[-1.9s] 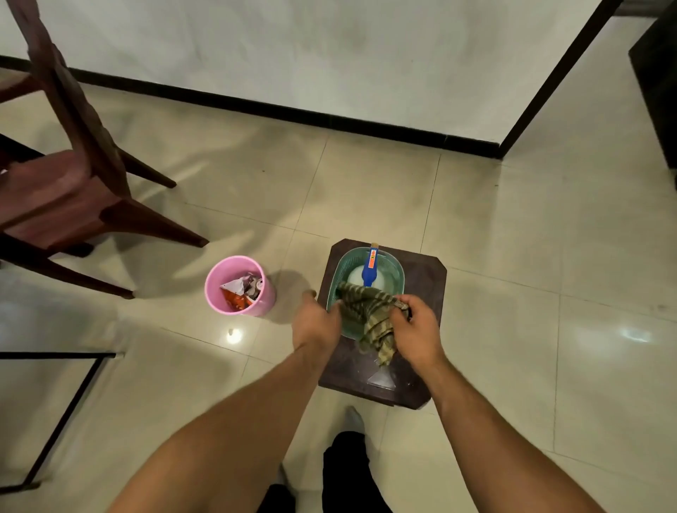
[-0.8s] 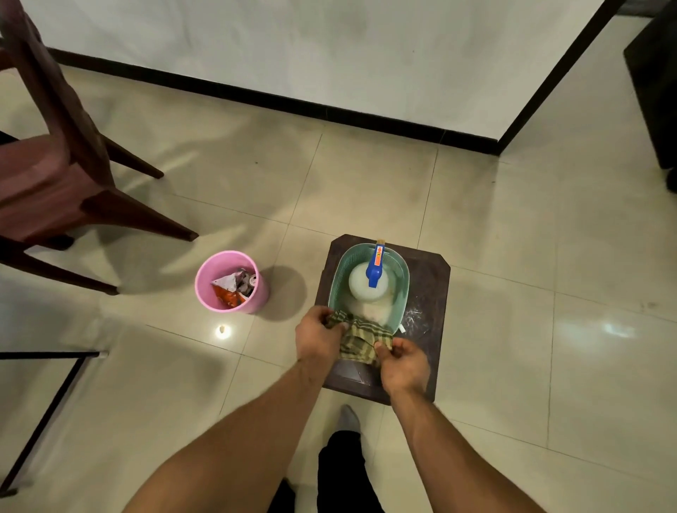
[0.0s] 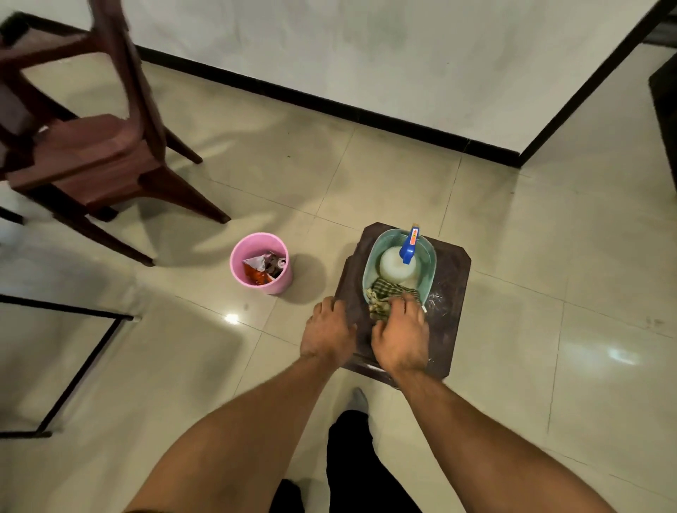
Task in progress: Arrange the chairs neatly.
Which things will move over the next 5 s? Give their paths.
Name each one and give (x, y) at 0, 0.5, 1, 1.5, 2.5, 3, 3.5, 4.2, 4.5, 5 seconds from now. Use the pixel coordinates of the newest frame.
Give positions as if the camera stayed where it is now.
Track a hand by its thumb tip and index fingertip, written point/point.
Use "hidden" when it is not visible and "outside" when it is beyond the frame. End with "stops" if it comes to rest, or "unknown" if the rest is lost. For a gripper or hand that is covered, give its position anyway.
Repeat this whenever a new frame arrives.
green checked rag: (387, 295) (403, 311) stops
left hand: (355, 323)/(343, 307) (103, 487)/(83, 444) outside outside unknown
right hand: (381, 323)/(391, 302) (128, 482)/(134, 430) outside outside unknown

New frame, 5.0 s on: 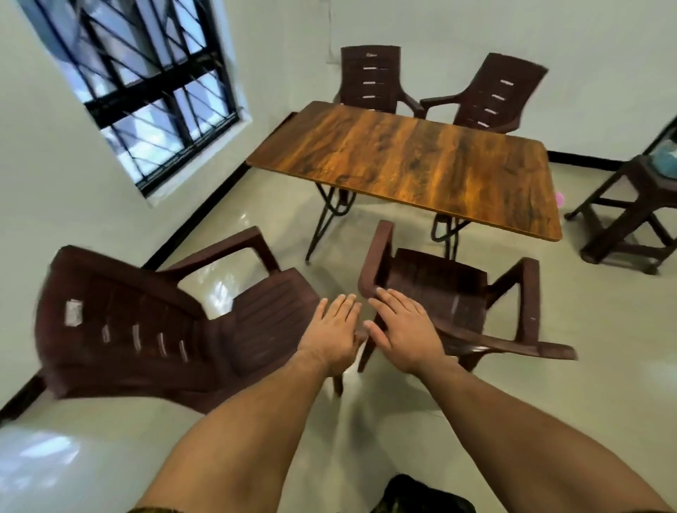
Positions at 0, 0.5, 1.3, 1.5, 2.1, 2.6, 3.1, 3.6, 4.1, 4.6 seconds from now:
maroon plastic armchair: (201, 338) (201, 338) (216, 334) (219, 331) (264, 286) (290, 263) (286, 268) (285, 267) (287, 264) (287, 261)
left hand: (365, 327)/(358, 298) (124, 340)/(112, 321) (64, 315)/(71, 308) (55, 317)/(64, 317) (169, 286)/(178, 281) (250, 253)/(251, 252) (290, 270)/(289, 268) (275, 265)/(279, 266) (281, 264)/(285, 265) (298, 262)/(299, 249)
right hand: (367, 320)/(370, 297) (146, 338)/(158, 315) (30, 347)/(61, 337) (25, 357)/(67, 344) (174, 305)/(194, 290) (254, 263)/(263, 254) (365, 294)/(376, 285) (380, 298)/(376, 288) (377, 298)/(373, 287) (352, 279)/(379, 266)

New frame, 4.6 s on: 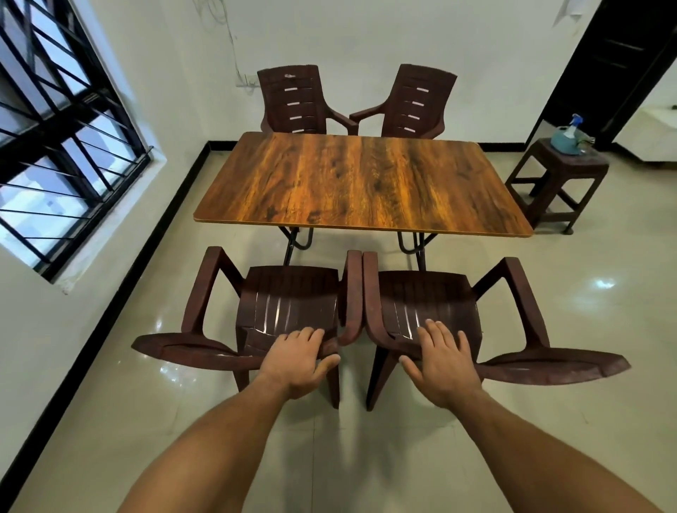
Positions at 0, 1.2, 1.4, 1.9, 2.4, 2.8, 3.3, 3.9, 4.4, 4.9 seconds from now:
left hand: (340, 353)/(323, 329) (464, 356)/(431, 333) (338, 369)/(311, 349) (226, 323)/(225, 309) (142, 265)/(148, 253) (117, 217)/(129, 205) (150, 172)/(163, 162) (207, 146)/(223, 141) (229, 126)/(245, 126) (273, 88)/(284, 90)
right hand: (403, 353)/(420, 324) (476, 380)/(466, 348) (363, 391)/(360, 351) (238, 334)/(252, 312) (143, 268)/(164, 259) (130, 222)/(154, 218) (156, 174)/(178, 173) (212, 153)/(229, 160) (231, 127)/(242, 136) (271, 84)/(280, 90)

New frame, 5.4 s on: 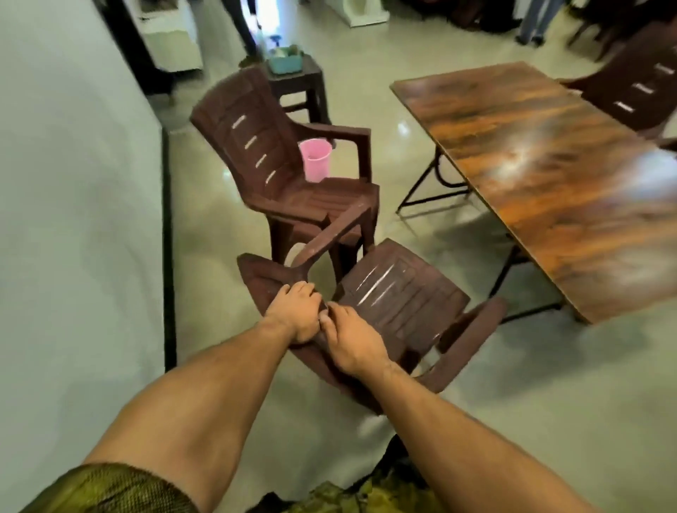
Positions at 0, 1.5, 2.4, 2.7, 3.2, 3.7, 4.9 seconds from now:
maroon plastic armchair: (360, 317) (382, 276) (400, 281) (412, 283) (408, 292) (416, 300) (416, 300)
maroon plastic armchair: (291, 180) (291, 180) (291, 180) (291, 180) (291, 180) (291, 180) (283, 160)
left hand: (324, 308)/(317, 300) (326, 268)/(322, 266) (319, 244)/(331, 243) (334, 243)/(344, 240) (313, 254)/(328, 246) (321, 181)/(339, 178) (231, 93)/(235, 101)
right hand: (323, 313)/(327, 303) (304, 269)/(340, 294) (315, 256)/(346, 286) (332, 248)/(363, 278) (327, 260)/(355, 288) (308, 173)/(333, 184) (203, 89)/(215, 102)

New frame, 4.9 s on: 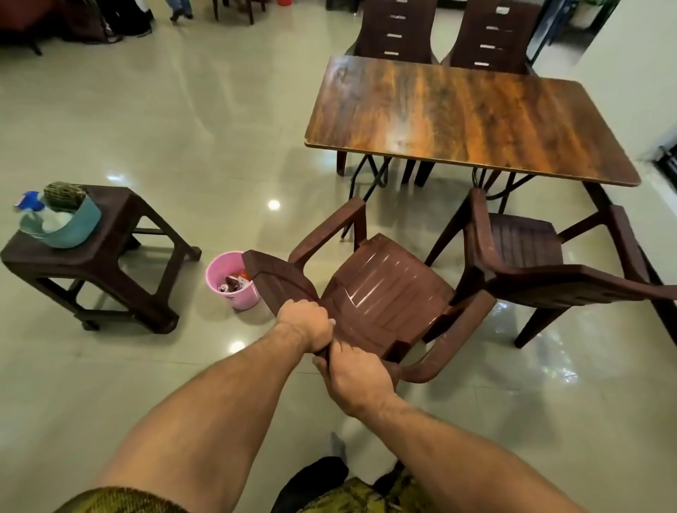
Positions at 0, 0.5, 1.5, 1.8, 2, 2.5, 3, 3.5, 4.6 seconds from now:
maroon plastic armchair: (540, 270) (540, 270) (540, 270) (534, 266) (533, 260) (534, 269) (532, 267) stops
maroon plastic armchair: (360, 307) (352, 284) (373, 246) (377, 245) (380, 243) (384, 251) stops
left hand: (332, 315)/(315, 318) (354, 299)/(335, 309) (472, 272)/(447, 261) (458, 260)/(454, 258) (462, 253)/(459, 254) (476, 264)/(474, 261) (473, 261)/(472, 259) (470, 259)/(470, 256) (471, 264)/(471, 260)
right hand: (317, 357)/(330, 350) (358, 331)/(365, 319) (495, 244)/(495, 231) (577, 272)/(568, 265) (580, 260)/(563, 256) (573, 273)/(552, 261) (568, 273)/(552, 260) (582, 259)/(569, 259) (583, 272)/(569, 270)

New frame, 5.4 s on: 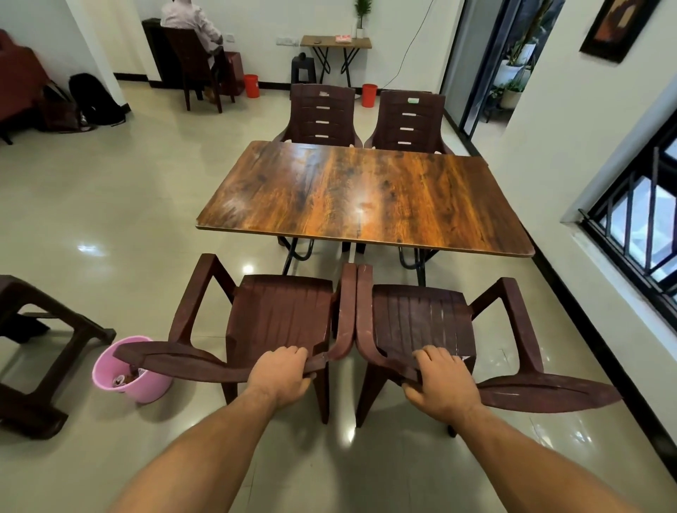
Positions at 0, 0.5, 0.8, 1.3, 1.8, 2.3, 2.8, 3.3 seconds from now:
left hand: (313, 370)/(305, 362) (309, 362)/(298, 352) (229, 357)/(216, 361) (151, 345)/(153, 350) (150, 347)/(158, 347) (104, 323)/(128, 317) (139, 258)/(161, 247) (195, 203)/(213, 197)
right hand: (403, 380)/(411, 357) (334, 355)/(342, 327) (243, 354)/(253, 337) (139, 340)/(162, 336) (142, 327)/(179, 334) (110, 299)/(143, 317) (148, 259)/(171, 258) (200, 202)/(219, 202)

